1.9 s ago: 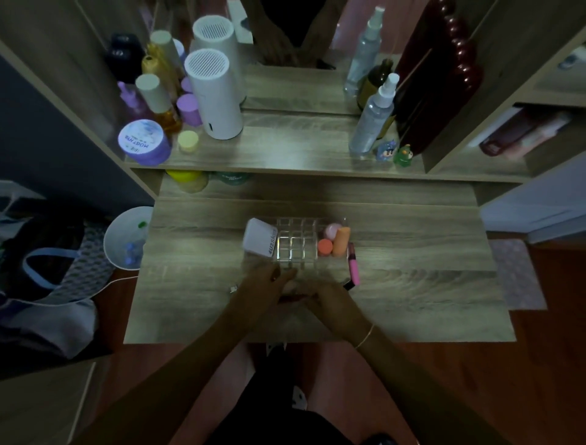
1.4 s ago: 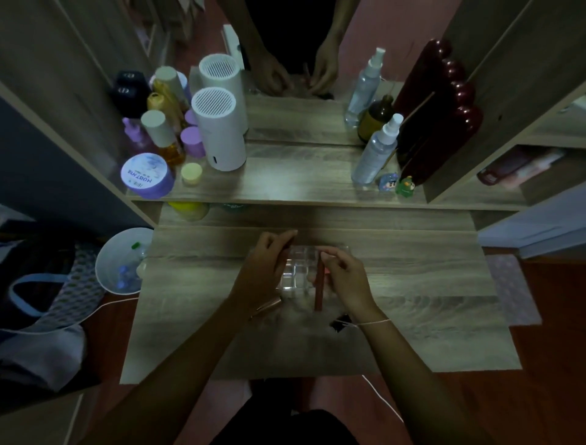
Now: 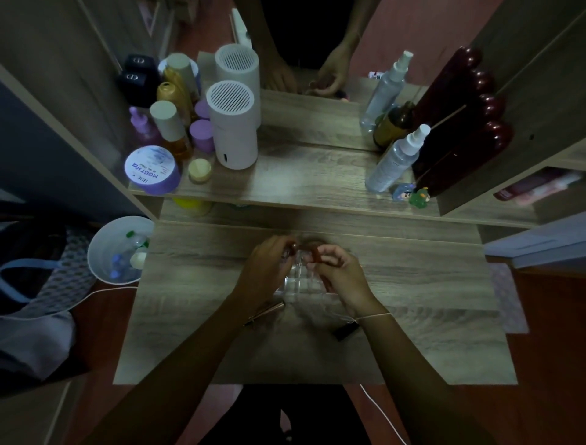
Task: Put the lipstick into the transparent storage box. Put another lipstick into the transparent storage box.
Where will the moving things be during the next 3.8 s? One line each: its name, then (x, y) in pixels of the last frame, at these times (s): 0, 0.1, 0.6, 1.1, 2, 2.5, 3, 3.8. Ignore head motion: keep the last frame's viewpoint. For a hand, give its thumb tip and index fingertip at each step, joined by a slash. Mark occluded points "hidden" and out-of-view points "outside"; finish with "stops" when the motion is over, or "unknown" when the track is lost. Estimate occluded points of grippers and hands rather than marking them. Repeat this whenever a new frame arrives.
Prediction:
long dark red lipstick: (321, 269) (322, 268) (319, 248) (311, 254) stops
slim gold lipstick tube: (265, 314) (265, 314) (265, 314) hidden hidden (265, 315) (269, 313) (296, 270)
pink lipstick tube: hidden hidden hidden hidden hidden (361, 304) (360, 296) (363, 266)
left hand: (294, 256)/(295, 243) (294, 256)/(294, 242) (289, 271)/(284, 249) (303, 318)/(298, 286) (305, 322)/(298, 289) (258, 328)/(247, 313) (269, 322)/(262, 310) (302, 268)/(297, 256)
right hand: (309, 266)/(313, 254) (308, 266)/(314, 255) (313, 253)/(316, 240) (311, 260)/(307, 249) (312, 262)/(313, 243) (364, 287)/(371, 280) (358, 300)/(359, 289) (358, 268)/(353, 249)

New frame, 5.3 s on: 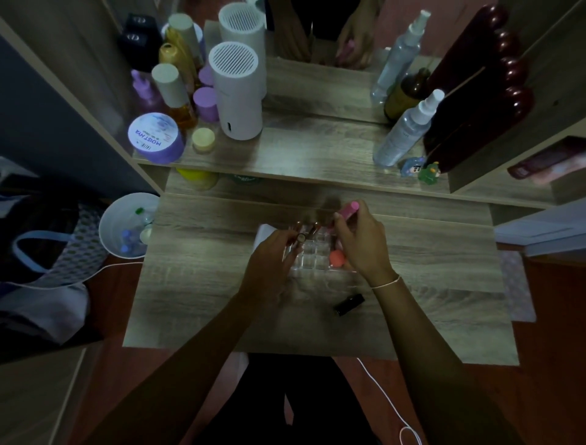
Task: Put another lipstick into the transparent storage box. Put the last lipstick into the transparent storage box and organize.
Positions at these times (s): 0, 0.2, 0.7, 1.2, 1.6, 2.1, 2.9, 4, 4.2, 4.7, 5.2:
pink lipstick tube: (349, 212) (354, 201) (338, 226) (331, 228) (331, 227) (330, 229) (330, 229) (330, 229) (330, 229) (332, 227) (328, 231)
black lipstick: (349, 305) (349, 305) (349, 305) (349, 305) (349, 305) (349, 305) (341, 294) (310, 250) stops
left hand: (300, 246)/(298, 242) (298, 248)/(296, 241) (297, 245)/(294, 239) (288, 272)/(284, 253) (283, 280)/(280, 268) (291, 301)/(290, 281) (299, 322)/(294, 292) (289, 305)/(290, 276) (294, 306)/(297, 273) (303, 306)/(306, 273) (303, 305)/(302, 273)
right hand: (337, 214)/(341, 215) (344, 206)/(343, 204) (335, 226)/(340, 222) (327, 237)/(325, 228) (328, 238)/(326, 224) (363, 257)/(367, 251) (344, 304)/(345, 290) (314, 259)/(314, 246) (317, 255)/(319, 243) (331, 237)/(335, 224) (326, 236)/(329, 226)

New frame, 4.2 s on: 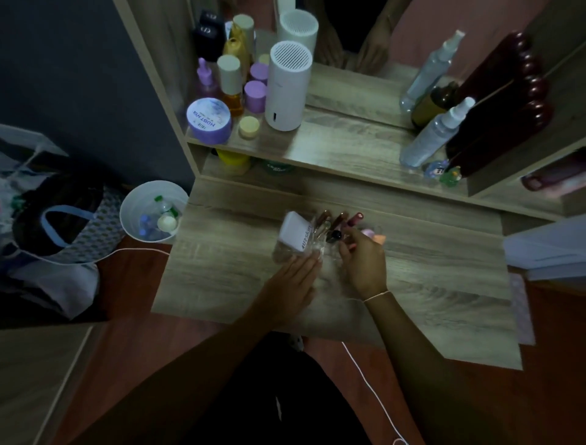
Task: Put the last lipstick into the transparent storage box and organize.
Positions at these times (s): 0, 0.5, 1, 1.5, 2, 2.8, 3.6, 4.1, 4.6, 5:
clear plastic makeup organizer: (328, 242) (328, 242) (328, 242) (328, 242) (328, 242) (331, 241) (330, 240) (345, 241) (377, 244) (406, 249)
brown lipstick with rose-gold cap: (322, 218) (322, 218) (322, 218) (322, 218) (322, 218) (322, 217) (322, 217) (339, 217) (373, 220) (403, 226)
long dark red lipstick: (338, 221) (338, 221) (338, 221) (338, 221) (338, 221) (336, 221) (336, 221) (352, 222) (385, 226) (414, 232)
slim gold lipstick tube: (320, 232) (320, 232) (320, 232) (320, 232) (320, 232) (321, 229) (320, 229) (337, 229) (370, 232) (400, 237)
pink lipstick tube: (353, 221) (354, 220) (350, 224) (348, 224) (348, 226) (347, 226) (346, 227) (361, 227) (392, 231) (420, 236)
black lipstick: (334, 237) (335, 235) (335, 235) (335, 235) (335, 235) (334, 235) (334, 235) (350, 236) (384, 239) (414, 245)
left hand: (315, 289)/(319, 259) (322, 291)/(327, 261) (322, 289)/(323, 260) (302, 253)/(300, 224) (302, 252)/(293, 211) (303, 253)/(282, 215) (299, 269)/(275, 235) (311, 269)/(295, 232) (348, 270)/(324, 236) (373, 278)/(357, 241)
right hand: (340, 243)/(342, 233) (355, 227)/(360, 216) (351, 226)/(354, 217) (362, 225)/(368, 214) (359, 273)/(387, 257) (349, 276)/(380, 257) (346, 277)/(377, 260) (360, 275)/(392, 262) (393, 278)/(423, 266) (424, 282)/(452, 271)

